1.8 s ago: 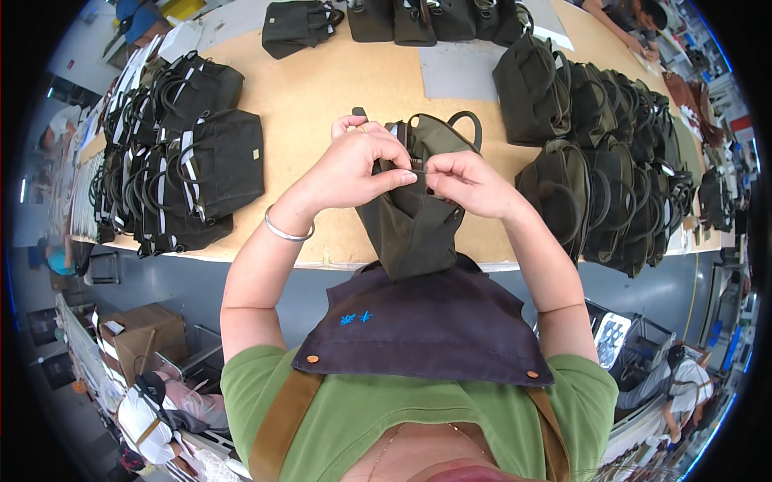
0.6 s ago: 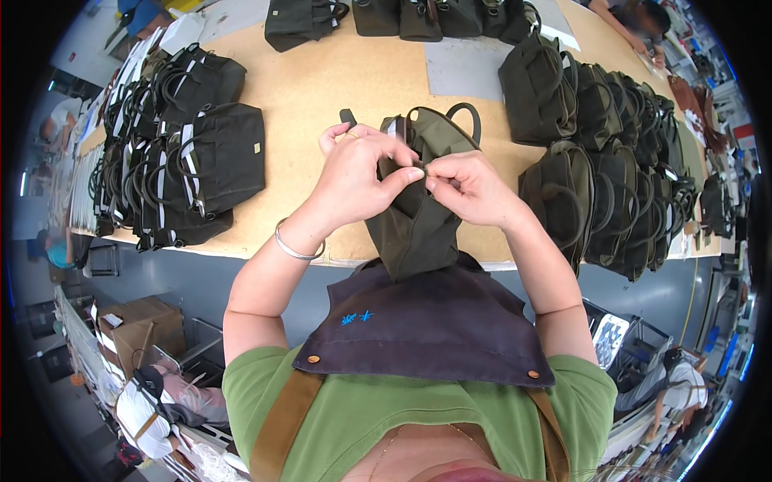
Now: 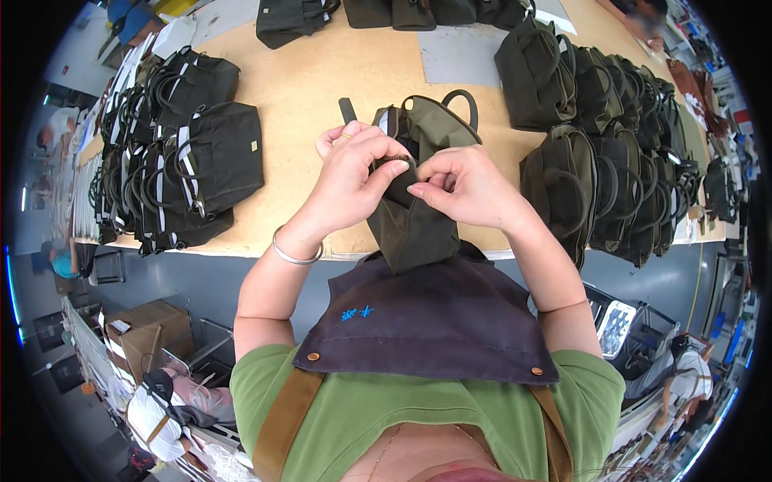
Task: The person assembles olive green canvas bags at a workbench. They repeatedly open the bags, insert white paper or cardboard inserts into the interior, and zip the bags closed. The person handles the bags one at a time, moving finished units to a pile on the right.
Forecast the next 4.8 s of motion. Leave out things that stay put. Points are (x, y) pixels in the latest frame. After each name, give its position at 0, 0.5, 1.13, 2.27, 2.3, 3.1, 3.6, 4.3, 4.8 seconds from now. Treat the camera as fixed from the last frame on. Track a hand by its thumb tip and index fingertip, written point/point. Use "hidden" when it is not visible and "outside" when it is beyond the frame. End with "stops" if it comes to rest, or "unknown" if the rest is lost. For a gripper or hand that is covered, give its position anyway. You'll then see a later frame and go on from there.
left hand: (397, 170)/(399, 165) (408, 166)/(409, 160) (411, 168)/(408, 166) (413, 181)/(414, 164) (415, 183)/(416, 167) (408, 181)/(411, 167) (405, 182)/(403, 177) (399, 172)/(405, 161) (414, 188)/(415, 176)
right hand: (416, 190)/(429, 192) (421, 187)/(435, 191) (413, 188)/(423, 193) (459, 187)/(450, 171) (461, 185)/(450, 171) (456, 165)/(447, 166) (459, 171)/(452, 171) (472, 173)/(464, 171) (446, 181)/(442, 179)

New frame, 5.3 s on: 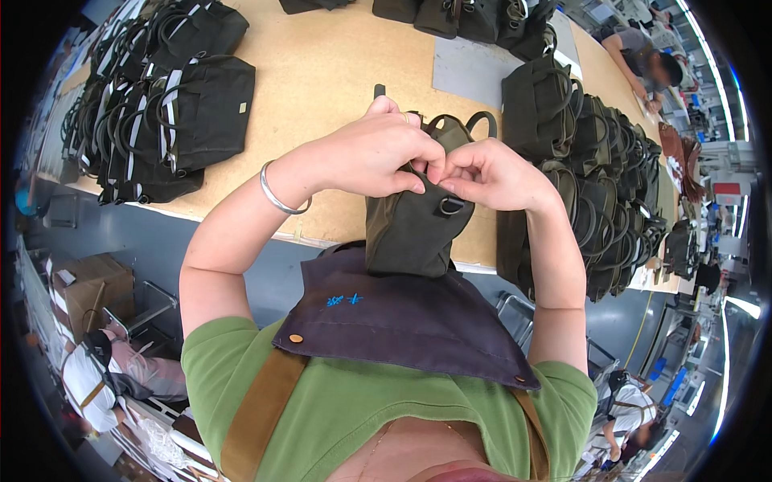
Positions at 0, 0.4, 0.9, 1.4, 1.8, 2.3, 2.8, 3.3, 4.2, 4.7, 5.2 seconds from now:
olive green canvas bag: (419, 201) (417, 200) (415, 199) (416, 197) (420, 190) (438, 155) (434, 174) (440, 155) (484, 108) (505, 112) (504, 106)
left hand: (417, 193)/(422, 182) (417, 191)/(415, 182) (410, 185)/(407, 182) (415, 189)/(416, 186) (406, 209)/(402, 192) (427, 167)/(427, 154) (439, 201)/(440, 199) (386, 203)/(379, 174) (398, 189)/(404, 168) (240, 120)/(207, 108) (194, 110)/(185, 118)
right hand: (448, 189)/(442, 187) (447, 188)/(439, 181) (454, 188)/(444, 183) (452, 187)/(439, 183) (452, 207)/(449, 199) (437, 184)/(448, 174) (431, 214)/(444, 218) (470, 207)/(482, 196) (522, 84)/(529, 68) (536, 89)/(558, 80) (469, 127)/(467, 113)

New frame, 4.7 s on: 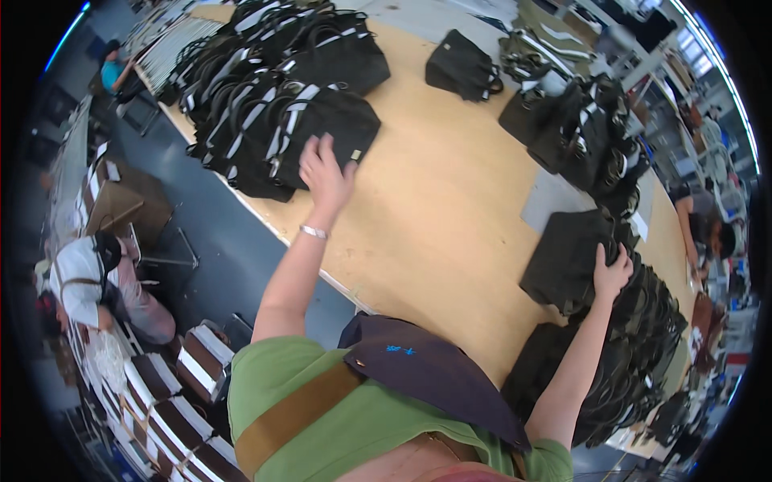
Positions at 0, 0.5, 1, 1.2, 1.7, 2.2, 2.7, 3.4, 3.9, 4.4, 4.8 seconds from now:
olive green canvas bag with white interior: (328, 135) (325, 138) (473, 278) (480, 289) (484, 297) (465, 280) (474, 287) (485, 296) (485, 298) (486, 302) (493, 298)
left hand: (351, 166)/(328, 139) (311, 129)/(300, 131) (445, 266)/(438, 247) (441, 252)/(442, 246) (458, 242)/(466, 247) (397, 213)/(401, 199) (436, 325)/(445, 313) (425, 317)/(432, 315) (447, 288)/(449, 283) (440, 338)/(445, 331) (456, 332)/(459, 327)
right hand: (602, 247)/(623, 243) (538, 273)/(542, 262) (493, 267)/(486, 263) (490, 277)/(486, 271) (515, 287)/(524, 274) (535, 316)/(537, 309) (469, 342)/(469, 328) (446, 304)/(459, 277) (477, 316)/(475, 308) (484, 315)/(484, 308) (492, 312)/(491, 305)

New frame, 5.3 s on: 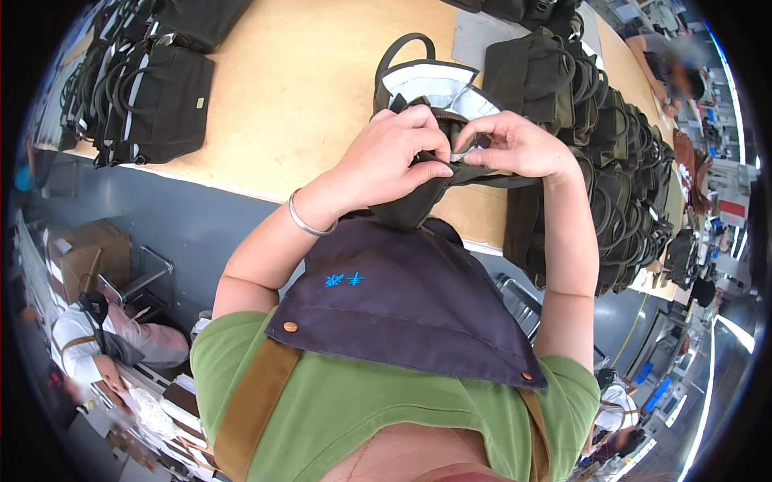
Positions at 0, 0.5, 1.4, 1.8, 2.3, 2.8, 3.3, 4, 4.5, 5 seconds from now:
olive green canvas bag with white interior: (434, 145) (431, 145) (426, 143) (426, 143) (427, 141) (429, 139) (431, 136) (439, 124) (409, 160) (395, 161)
left hand: (443, 172)/(440, 161) (441, 170)/(430, 162) (442, 168)/(428, 162) (442, 168)/(427, 162) (442, 168)/(429, 161) (439, 172)/(435, 155) (443, 176)/(440, 165) (443, 163)/(437, 147) (442, 149)/(433, 135) (435, 141)/(420, 142)
right hand: (471, 159)/(456, 153) (467, 158)/(451, 157) (471, 160)/(452, 161) (468, 159)/(454, 161) (463, 164)/(457, 164) (463, 173)/(457, 167) (462, 168)/(452, 161) (448, 142)/(446, 145) (458, 125)/(454, 126) (455, 127)/(450, 124)

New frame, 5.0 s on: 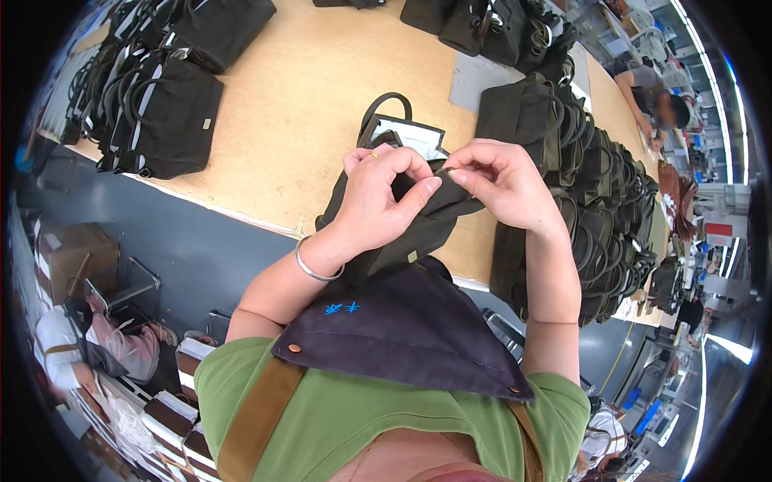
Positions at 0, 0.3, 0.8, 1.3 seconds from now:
left hand: (435, 186)/(422, 187) (435, 188)/(422, 192) (440, 196)/(427, 189) (439, 184)/(440, 177)
right hand: (453, 174)/(449, 170) (455, 178)/(450, 173) (458, 182)/(457, 179) (472, 174)/(472, 169)

